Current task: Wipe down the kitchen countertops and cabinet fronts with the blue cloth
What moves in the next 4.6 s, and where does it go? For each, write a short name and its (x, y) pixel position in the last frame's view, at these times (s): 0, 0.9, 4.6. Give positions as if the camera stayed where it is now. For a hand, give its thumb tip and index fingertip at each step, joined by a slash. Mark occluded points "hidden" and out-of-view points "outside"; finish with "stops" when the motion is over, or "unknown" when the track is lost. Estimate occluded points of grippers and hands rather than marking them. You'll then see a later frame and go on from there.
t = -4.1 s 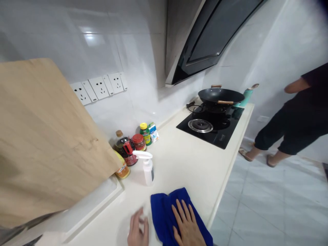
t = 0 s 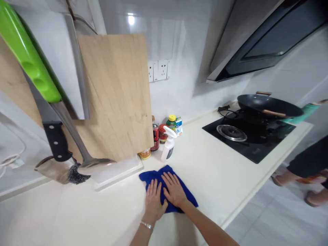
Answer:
blue cloth: (167, 189) outside outside
left hand: (164, 199)/(161, 183) outside outside
right hand: (165, 188)/(162, 175) outside outside

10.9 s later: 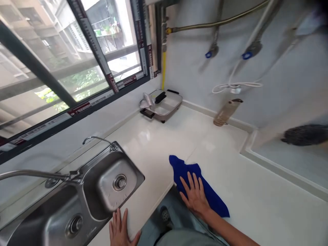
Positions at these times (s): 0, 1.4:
blue cloth: (196, 184) (166, 181)
left hand: (134, 228)/(126, 211) (124, 233)/(113, 222)
right hand: (183, 192)/(181, 177) (169, 198)/(158, 192)

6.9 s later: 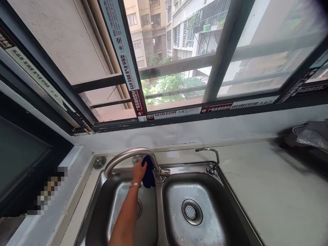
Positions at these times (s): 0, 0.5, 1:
blue cloth: (148, 172) (136, 159) (149, 159)
left hand: (146, 162)/(144, 159) (136, 158)/(135, 157) (157, 155)/(158, 153)

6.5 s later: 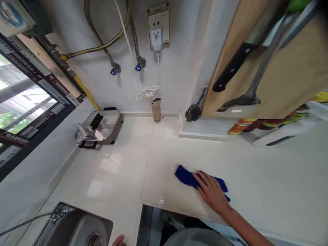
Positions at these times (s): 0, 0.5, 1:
blue cloth: (201, 182) (267, 203) (196, 151)
right hand: (200, 186)/(194, 174) (261, 201)/(273, 191) (188, 152)/(188, 143)

